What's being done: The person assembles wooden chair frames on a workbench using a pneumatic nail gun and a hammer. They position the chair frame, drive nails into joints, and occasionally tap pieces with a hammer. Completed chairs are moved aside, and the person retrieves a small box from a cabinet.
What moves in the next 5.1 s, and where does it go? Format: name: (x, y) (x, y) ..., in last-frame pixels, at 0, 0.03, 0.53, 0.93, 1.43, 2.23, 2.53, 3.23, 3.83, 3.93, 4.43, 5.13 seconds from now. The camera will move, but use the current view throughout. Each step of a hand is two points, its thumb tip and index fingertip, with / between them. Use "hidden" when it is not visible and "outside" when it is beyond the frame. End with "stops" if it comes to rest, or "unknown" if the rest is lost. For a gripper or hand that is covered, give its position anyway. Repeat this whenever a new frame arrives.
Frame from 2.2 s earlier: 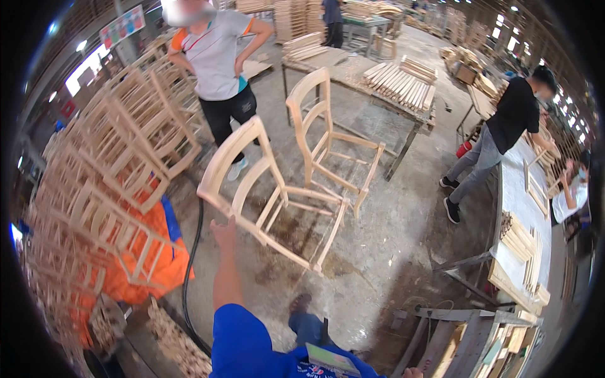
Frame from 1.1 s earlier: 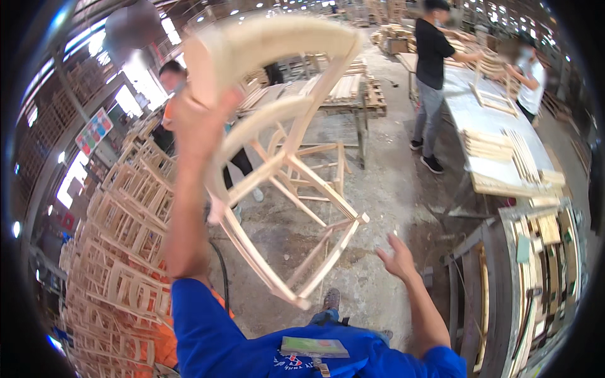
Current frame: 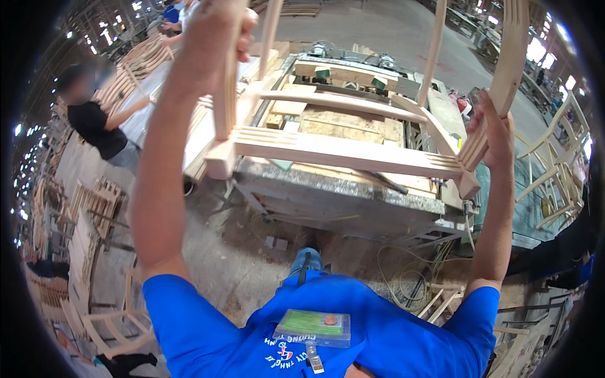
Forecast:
wooden chair frame: (350, 99) (351, 90) (371, 52) (373, 66) (376, 72) (354, 104) (352, 104) (346, 110) stops
left hand: outside/(249, 1) outside/(266, 4) (312, 40)/(317, 52) (336, 63)/(331, 70) (340, 71)/(336, 75) (319, 108)/(315, 110) (317, 108)/(312, 97) (299, 119)/(298, 104) (299, 120)/(298, 103) (298, 121)/(298, 102) (303, 110)/(303, 96) (309, 110)/(302, 95)
right hand: (478, 89)/(474, 100) (478, 86)/(475, 97) (430, 77)/(432, 84) (421, 96)/(423, 102) (426, 99)/(430, 105) (387, 126)/(389, 131) (385, 130)/(390, 131) (380, 132)/(385, 130) (378, 128)/(382, 132) (377, 124)/(381, 128) (378, 128)/(380, 131) (381, 117)/(387, 122)

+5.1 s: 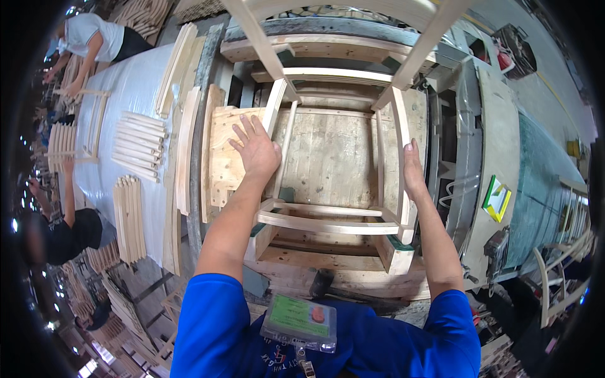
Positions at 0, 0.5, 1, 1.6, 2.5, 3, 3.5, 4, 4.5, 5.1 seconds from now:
wooden chair frame: (336, 128) (330, 126) (337, 126) (338, 122) (338, 117) (359, 120) (344, 118) (350, 111) (338, 116) (336, 121)
black rubber mallet: (336, 288) (336, 288) (336, 288) (336, 288) (340, 289) (339, 288) hidden (440, 364) (323, 292) (307, 282)
left hand: (271, 144)/(250, 118) (266, 138)/(249, 114) (262, 135)/(249, 115) unknown
right hand: (404, 148)/(412, 141) (470, 270)/(478, 266) (472, 276)/(475, 273) (472, 275)/(476, 273) (364, 299)/(366, 289) (382, 297)/(379, 307) unknown

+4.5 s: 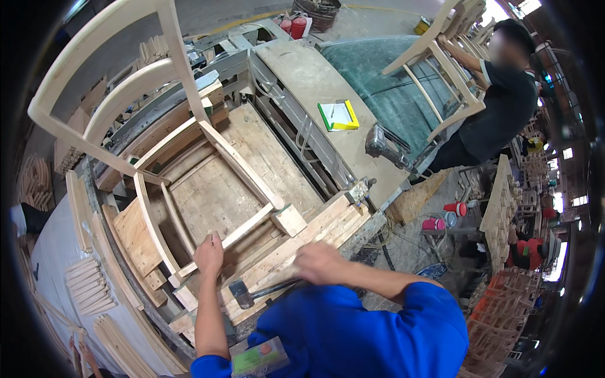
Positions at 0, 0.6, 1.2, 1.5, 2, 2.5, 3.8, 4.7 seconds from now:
wooden chair frame: (189, 170) (188, 172) (179, 178) stops
pneumatic nail gun: (388, 148) (389, 148) (276, 177) (260, 185) (260, 186) (230, 171) (171, 161) (179, 176)
left hand: (216, 235)/(214, 240) (223, 231)/(222, 230) (294, 186)/(306, 184) (265, 183)/(279, 175) (265, 185)/(280, 175) (197, 191)/(209, 182) (166, 185)/(173, 170) (173, 202)/(187, 190)
right hand: (305, 266)/(308, 259) (393, 154)/(397, 138) (255, 182)/(265, 182) (232, 186)/(245, 194) (235, 188)/(250, 195) (223, 186)/(220, 166) (178, 174)/(167, 178) (184, 181)/(165, 177)

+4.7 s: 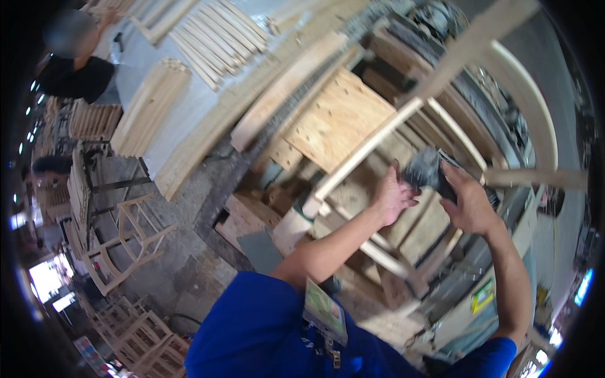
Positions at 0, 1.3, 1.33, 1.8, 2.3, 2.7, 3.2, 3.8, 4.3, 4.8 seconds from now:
wooden chair frame: (425, 161) (425, 161) (425, 161) (432, 168) (440, 182) (444, 181) (424, 152) (422, 154) hidden hidden
pneumatic nail gun: (437, 175) (380, 244) (396, 247) (460, 329) (456, 338) (471, 298) (379, 171) (372, 154) (366, 153) (400, 178)
left hand: (401, 165)/(417, 180) (354, 245)/(355, 247) (353, 251)/(354, 252) (322, 166)/(316, 137) (352, 177)/(348, 153) (453, 296)/(454, 283) (380, 140)/(370, 117) (366, 129)/(365, 98) unknown
right hand: (446, 202)/(443, 167) (411, 233)/(396, 228) (418, 241)/(404, 236) (451, 336)/(469, 331) (448, 339)/(462, 340) (490, 310)/(487, 293) (384, 160)/(375, 168) (374, 143)/(367, 149) (365, 140)/(362, 144) (411, 168)/(397, 170)

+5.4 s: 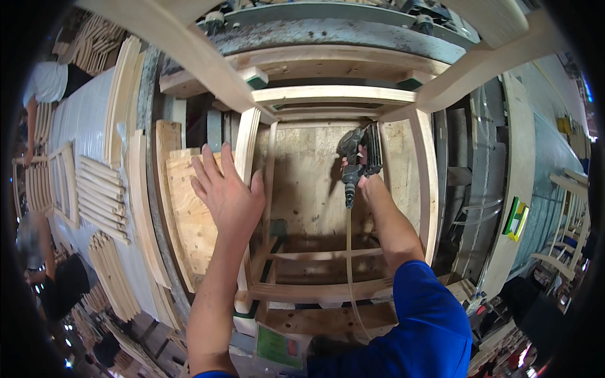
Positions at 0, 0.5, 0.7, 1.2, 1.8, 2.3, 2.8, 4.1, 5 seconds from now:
wooden chair frame: (336, 151) (322, 169) (318, 174) (313, 183) (321, 185) (307, 185) (343, 164) (334, 146) (375, 133)
pneumatic nail gun: (359, 161) (301, 215) (296, 224) (300, 227) (361, 201) (370, 206) (367, 203) hidden (505, 309)
left hand: (252, 174)/(223, 146) (256, 170)/(228, 143) (256, 170)/(228, 142) (258, 171)/(229, 142) (258, 166)/(230, 138) (255, 173)/(225, 143) (252, 172)/(226, 140) (241, 165)/(219, 135) (235, 169)/(216, 140)
right hand: (359, 141)/(346, 150) (298, 210)/(304, 183) (291, 219)/(292, 193) (288, 219)/(282, 194) (352, 205)/(354, 202) (363, 214)/(362, 211) (361, 198)/(358, 186) (500, 280)/(507, 280) (439, 232)/(441, 210)

